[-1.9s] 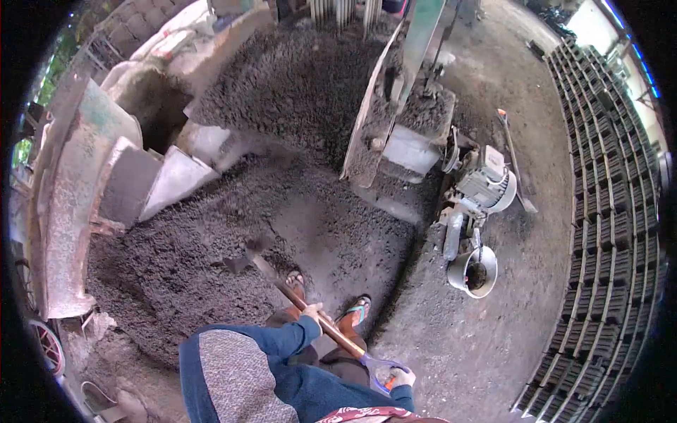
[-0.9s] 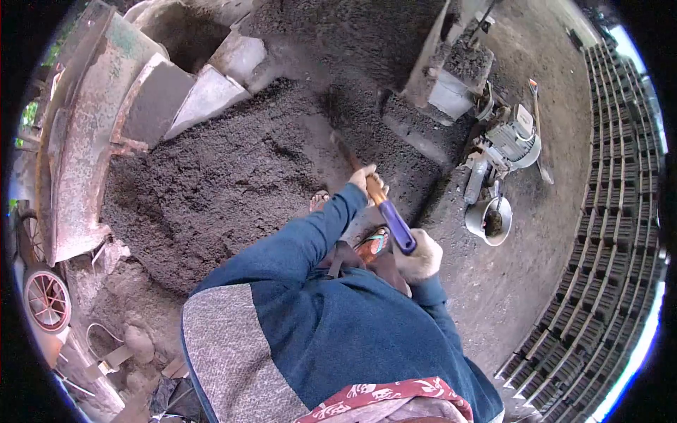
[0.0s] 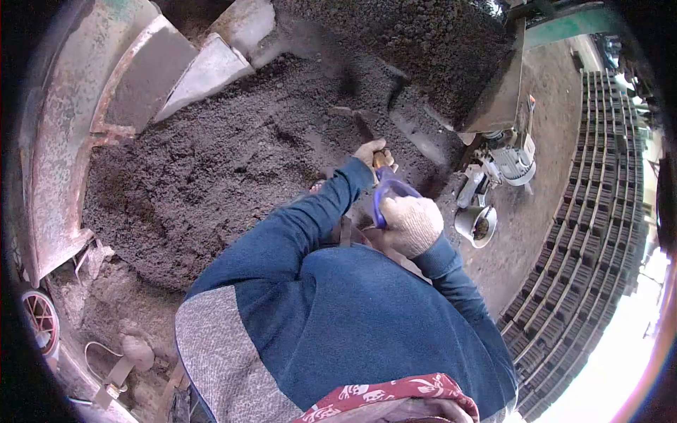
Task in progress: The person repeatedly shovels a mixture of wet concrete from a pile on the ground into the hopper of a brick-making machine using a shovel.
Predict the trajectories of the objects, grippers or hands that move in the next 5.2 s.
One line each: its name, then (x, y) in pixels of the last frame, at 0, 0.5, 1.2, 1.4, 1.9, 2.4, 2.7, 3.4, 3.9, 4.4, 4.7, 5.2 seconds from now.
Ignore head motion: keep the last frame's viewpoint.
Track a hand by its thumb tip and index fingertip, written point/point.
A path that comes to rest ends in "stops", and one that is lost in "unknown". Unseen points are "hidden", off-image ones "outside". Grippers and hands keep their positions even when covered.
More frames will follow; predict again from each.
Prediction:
wooden shovel with blue and orange D-grip: (372, 148) (364, 171) (383, 234) (377, 269) (366, 287) (382, 215) (397, 224) (382, 223) (381, 250) (395, 286) (398, 248) (388, 246)
left hand: (382, 141)/(384, 147) (378, 169)/(377, 181) (385, 233)/(381, 238) (373, 268)/(369, 273) (379, 283)/(374, 289) (392, 211)/(391, 217) (406, 218)/(401, 224) (395, 222)/(390, 224) (390, 248)/(384, 252) (393, 258)/(391, 265) (394, 225)/(392, 232) (369, 192)/(374, 205)
right hand: (386, 224)/(391, 214) (384, 245)/(389, 239) (400, 307)/(416, 300) (375, 338)/(390, 332) (362, 381)/(363, 375) (261, 308)/(263, 307) (266, 302)/(264, 301) (269, 305)/(267, 304) (354, 337)/(352, 337) (412, 331)/(429, 314) (424, 288)/(432, 277) (452, 326)/(460, 309)

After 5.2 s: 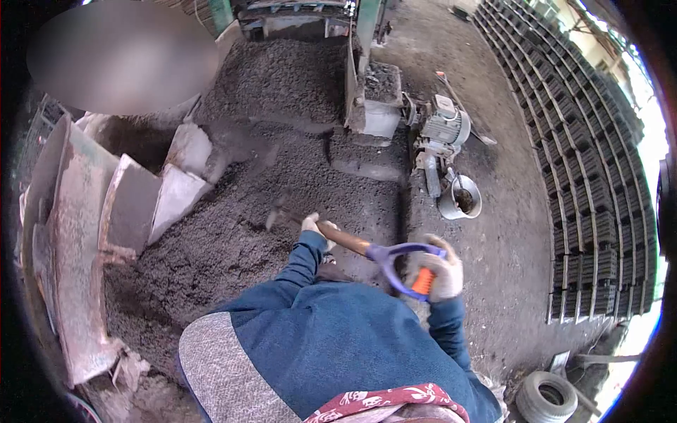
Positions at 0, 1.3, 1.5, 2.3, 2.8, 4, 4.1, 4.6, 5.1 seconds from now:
wooden shovel with blue and orange D-grip: (336, 236) (322, 285) (304, 286) (343, 166) (326, 195) (311, 111) (308, 105) (336, 221) (330, 244)
left hand: (315, 215)/(323, 221) (324, 276)/(329, 281) (291, 276)/(295, 281) (341, 134)/(342, 144) (334, 176)/(333, 184) (313, 78)/(309, 85) (310, 65)/(306, 74) (348, 215)/(345, 218) (341, 206)/(342, 212)
right hand: (428, 258)/(428, 240) (406, 294)/(408, 291) (380, 288)/(381, 286) (413, 302)/(420, 302) (390, 329)/(400, 321) (381, 233)/(368, 239) (362, 206)/(355, 209) (407, 377)/(404, 371) (390, 403)/(382, 399)

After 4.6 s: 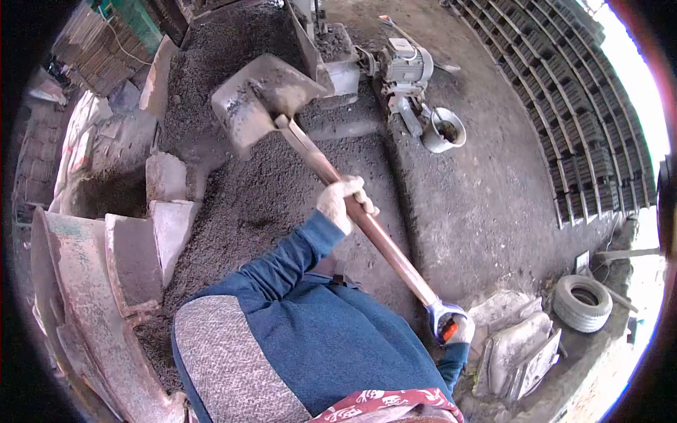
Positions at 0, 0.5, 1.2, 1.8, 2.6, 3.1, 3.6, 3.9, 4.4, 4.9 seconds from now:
wooden shovel with blue and orange D-grip: (341, 190) (347, 215) (339, 210) (283, 123) (342, 126) (254, 45) (289, 120) (326, 236) (348, 297) (381, 215)
left hand: (356, 181)/(354, 185) (344, 175)/(347, 180) (316, 192)/(352, 205) (256, 63)/(276, 76) (280, 111)/(360, 120) (220, 55)/(242, 54) (251, 96)/(269, 95) (278, 237)/(288, 238) (293, 334)/(305, 330) (375, 209)/(382, 211)
right hand: (455, 315)/(451, 310) (452, 345)/(443, 343) (432, 347)/(424, 352) (338, 211)/(334, 211) unknown

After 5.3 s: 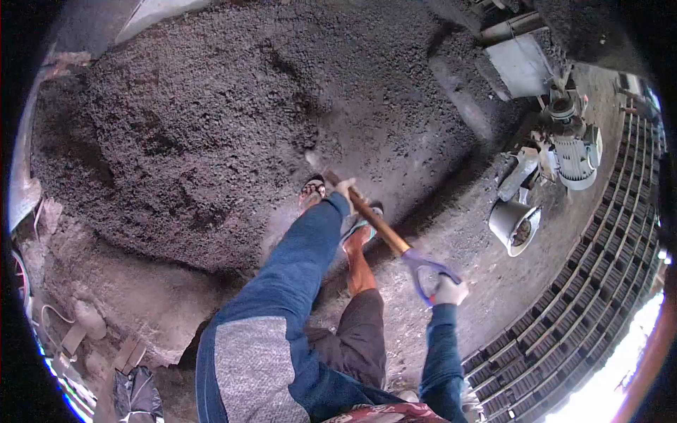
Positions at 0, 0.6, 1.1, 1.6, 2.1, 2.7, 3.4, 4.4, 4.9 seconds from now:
wooden shovel with blue and orange D-grip: (360, 206) (331, 245) (373, 220) (394, 264) (319, 265) (494, 256) (378, 314) (275, 240) (134, 220)
left hand: (358, 181)/(362, 192) (340, 211)/(337, 221) (389, 184)/(386, 202) (390, 243)/(393, 251) (325, 248)/(325, 255) (531, 246)/(518, 260) (431, 393)/(415, 383) (251, 239)/(260, 251) (118, 185)/(120, 197)
right hand: (448, 278)/(450, 279) (395, 326)/(396, 323) (436, 305)/(433, 305) (467, 332)/(469, 330) (405, 325)/(406, 321) (458, 349)/(463, 347) (441, 355)/(451, 351) (454, 313)/(456, 305) (291, 282)/(294, 280)

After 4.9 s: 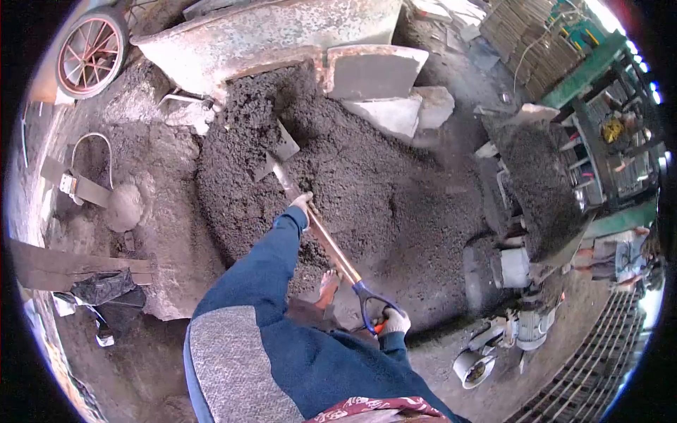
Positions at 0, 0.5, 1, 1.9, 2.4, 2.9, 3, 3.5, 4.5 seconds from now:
wooden shovel with blue and orange D-grip: (315, 222) (334, 261) (385, 297) (536, 287) (409, 280) (431, 284) (440, 283) (486, 239) (471, 293)
left hand: (310, 193)/(310, 201) (331, 231)/(330, 240) (394, 283)/(391, 290) (550, 277)/(544, 279) (424, 259)/(420, 270) (436, 261)/(435, 270) (448, 262)/(446, 270) (487, 225)/(484, 231) (467, 281)/(462, 284)
right hand: (388, 310)/(390, 310) (396, 344)/(398, 343) (399, 400)/(403, 398) (448, 375)/(454, 374) (421, 379)/(431, 381) (452, 378)/(459, 375) (453, 380)/(457, 377) (487, 288)/(486, 286) (456, 338)/(454, 344)

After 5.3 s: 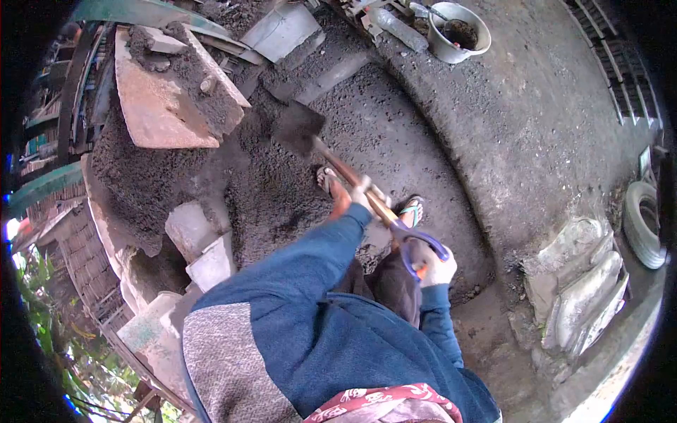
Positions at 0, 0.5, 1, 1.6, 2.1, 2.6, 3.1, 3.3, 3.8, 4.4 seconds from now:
wooden shovel with blue and orange D-grip: (354, 182) (335, 182) (329, 214) (357, 282) (320, 291) (310, 284) (236, 255) (189, 240) (156, 274) (315, 301)
left hand: (365, 176)/(372, 187) (347, 174)/(348, 184) (355, 206)/(362, 211) (331, 260)/(339, 264) (281, 288)/(293, 291) (249, 347)/(275, 346) (191, 256)/(196, 260) (155, 224)/(160, 228) (107, 181)/(118, 196) (297, 348)/(295, 346)
right hand: (427, 248)/(433, 243) (374, 225)/(377, 227) (447, 266)/(449, 268) (514, 286)/(514, 283) (491, 264)/(500, 248) (496, 280)/(494, 277) (492, 367)/(494, 361) (441, 387)/(444, 382) (319, 388)/(324, 376) (474, 366)/(472, 360)

